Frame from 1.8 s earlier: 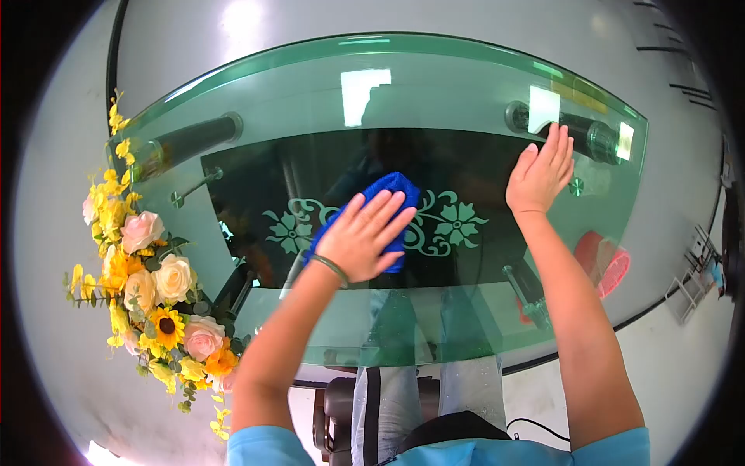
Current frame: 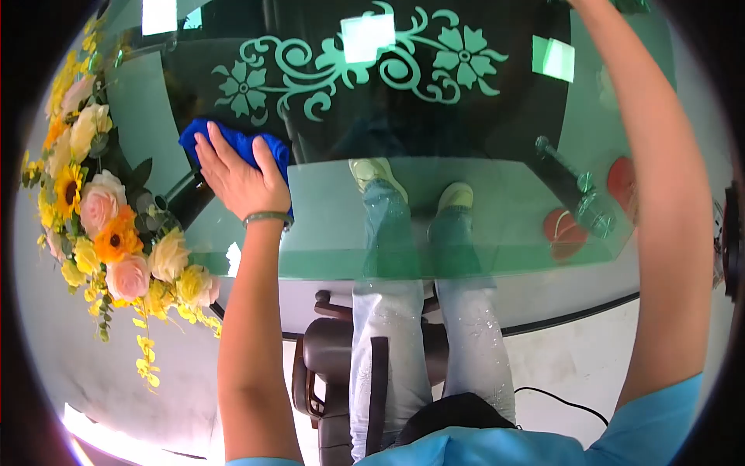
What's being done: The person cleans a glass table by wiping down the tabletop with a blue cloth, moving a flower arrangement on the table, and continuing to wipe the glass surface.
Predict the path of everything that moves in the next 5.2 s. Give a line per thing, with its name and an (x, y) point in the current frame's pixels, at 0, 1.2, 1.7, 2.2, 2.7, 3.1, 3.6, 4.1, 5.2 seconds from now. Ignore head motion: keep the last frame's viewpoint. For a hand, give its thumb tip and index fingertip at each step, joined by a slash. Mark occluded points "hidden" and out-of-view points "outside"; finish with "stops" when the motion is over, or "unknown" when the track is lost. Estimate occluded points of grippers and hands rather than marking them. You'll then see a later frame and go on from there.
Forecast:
blue cloth: (239, 157) (239, 156) (253, 154) (439, 115) (445, 95) (523, 79) (626, 141) (626, 141) (653, 43)
left hand: (258, 138)/(210, 124) (262, 138)/(213, 119) (277, 130)/(224, 118) (484, 130)/(473, 73) (474, 127)/(484, 63) (554, 102)/(556, 51) (661, 131)/(669, 97) (576, 32)/outside (581, 32)/outside

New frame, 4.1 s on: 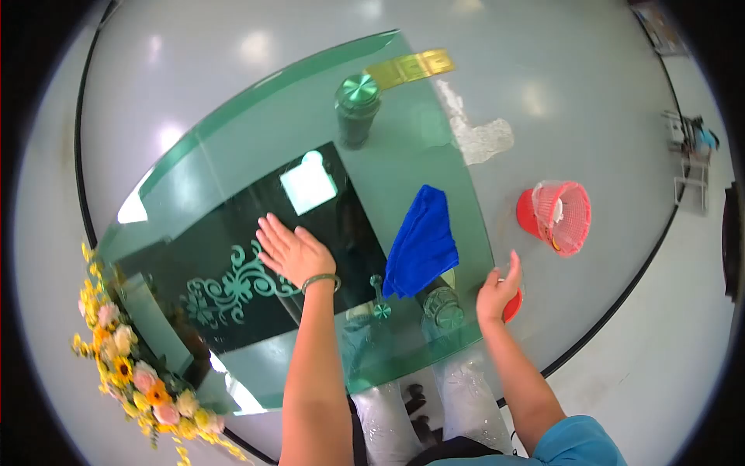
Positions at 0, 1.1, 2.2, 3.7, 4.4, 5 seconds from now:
blue cloth: (421, 245) (416, 108) (433, 125) (411, 265) (374, 235) (333, 357)
right hand: (490, 268)/(501, 256) (396, 92)/(418, 70) (454, 90)/(425, 108) (409, 284)/(383, 270) (361, 264)/(335, 244) (337, 376)/(307, 372)

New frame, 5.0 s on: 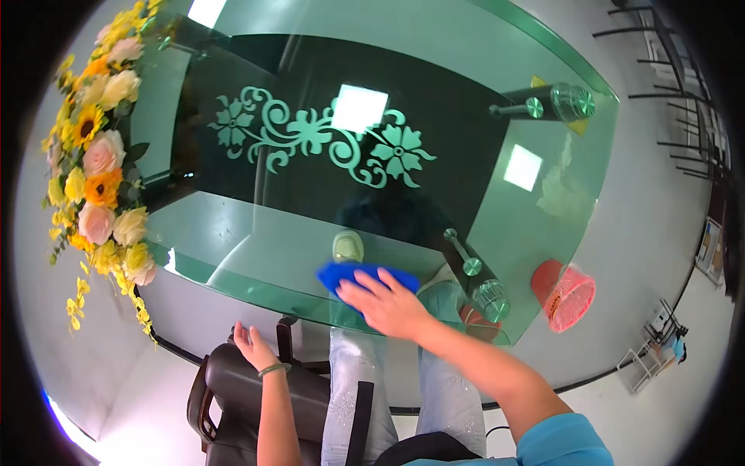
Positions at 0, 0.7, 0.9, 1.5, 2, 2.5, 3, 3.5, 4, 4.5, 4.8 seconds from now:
blue cloth: (367, 281) (263, 231) (280, 251) (203, 221) (498, 276) (531, 289) (408, 302) (402, 297) stops
left hand: (251, 325)/(241, 316) (182, 279)/(197, 262) (175, 274)/(194, 259) (175, 274)/(194, 268) stops
right hand: (373, 306)/(348, 283) (270, 266)/(247, 242) (289, 278)/(263, 258) (205, 249)/(188, 221) (485, 272)/(512, 253) (529, 285)/(549, 273) (405, 295)/(435, 287) (390, 293)/(421, 284) stops

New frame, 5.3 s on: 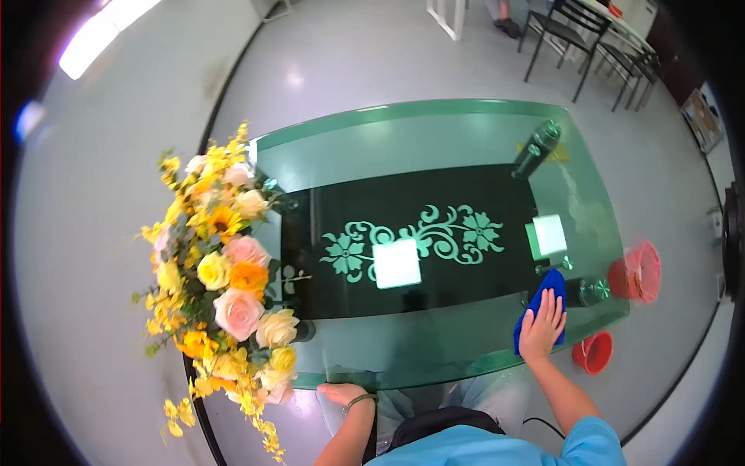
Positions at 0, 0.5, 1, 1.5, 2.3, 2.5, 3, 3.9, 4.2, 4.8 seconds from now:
blue cloth: (542, 311) (545, 316) (549, 323) (549, 322) (549, 323) (550, 324) (547, 332) (537, 329) (521, 336) (551, 324)
yellow and pink flower arrangement: (227, 268) (227, 268) (223, 264) (230, 277) (254, 272) (329, 226) (514, 215) (611, 280) (613, 273) (602, 206)
left hand: (318, 382)/(326, 379) (322, 397)/(323, 389) (194, 288)/(159, 267) (198, 278)/(168, 241) (206, 235)/(194, 220) (271, 183)/(258, 167) (505, 150)/(515, 140) (645, 274)/(666, 242) (600, 339)/(630, 308) (599, 261)/(611, 229)

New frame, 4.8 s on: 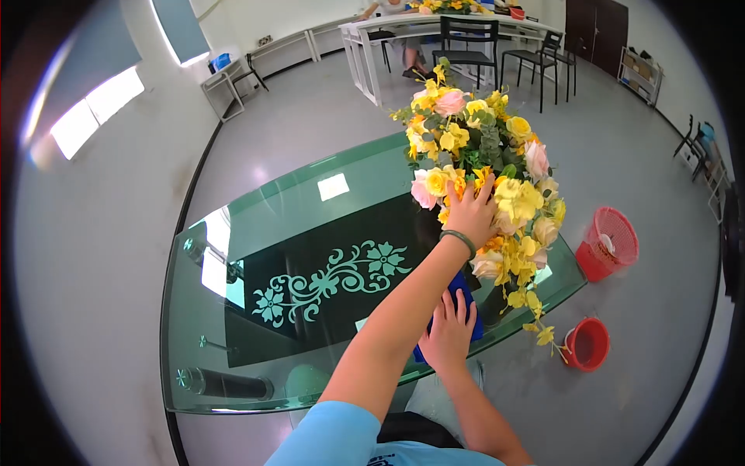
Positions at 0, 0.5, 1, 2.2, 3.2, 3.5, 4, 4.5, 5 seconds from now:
blue cloth: (452, 317) (448, 317) (538, 311) (265, 395) (295, 352) (204, 377) (205, 351) (252, 311) (228, 392)
yellow and pink flower arrangement: (487, 181) (481, 166) stops
left hand: (495, 232)/(491, 194) (432, 305)/(445, 262) (237, 398)/(225, 384) (229, 406)/(222, 393) (300, 353)/(282, 330) (209, 368)/(192, 359) (214, 344)/(198, 330) (263, 313)/(250, 290) (243, 398)/(222, 376)
right hand: (421, 318)/(438, 293) (422, 325)/(434, 296) (527, 301)/(550, 296) (267, 404)/(254, 382) (401, 318)/(406, 293) (415, 321)/(416, 298) (401, 309)/(406, 283) stops

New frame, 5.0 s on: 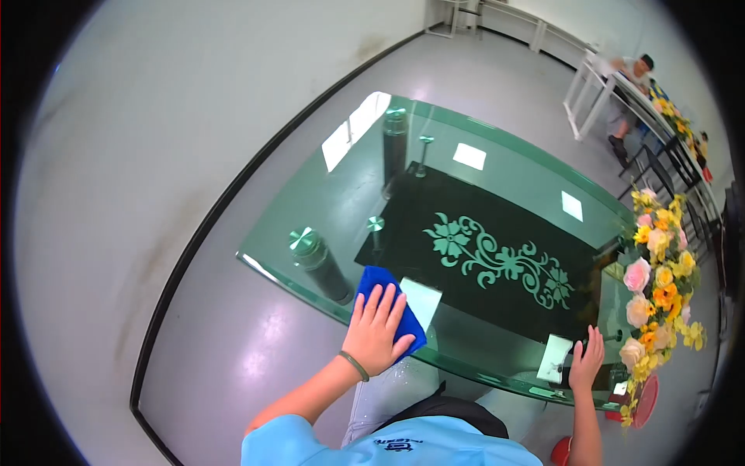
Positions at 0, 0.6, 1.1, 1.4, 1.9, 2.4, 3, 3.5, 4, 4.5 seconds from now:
blue cloth: (388, 312) (367, 300) (418, 219) (488, 224) (273, 256) (263, 254) (333, 305) (340, 314) (404, 362) (499, 305)
left hand: (405, 331)/(395, 290) (371, 310)/(366, 271) (439, 227)/(429, 195) (500, 235)/(495, 206) (296, 253)/(276, 227) (268, 236)/(242, 229) (314, 286)/(298, 288) (320, 294)/(341, 300) (384, 357)/(402, 341) (511, 329)/(521, 294)

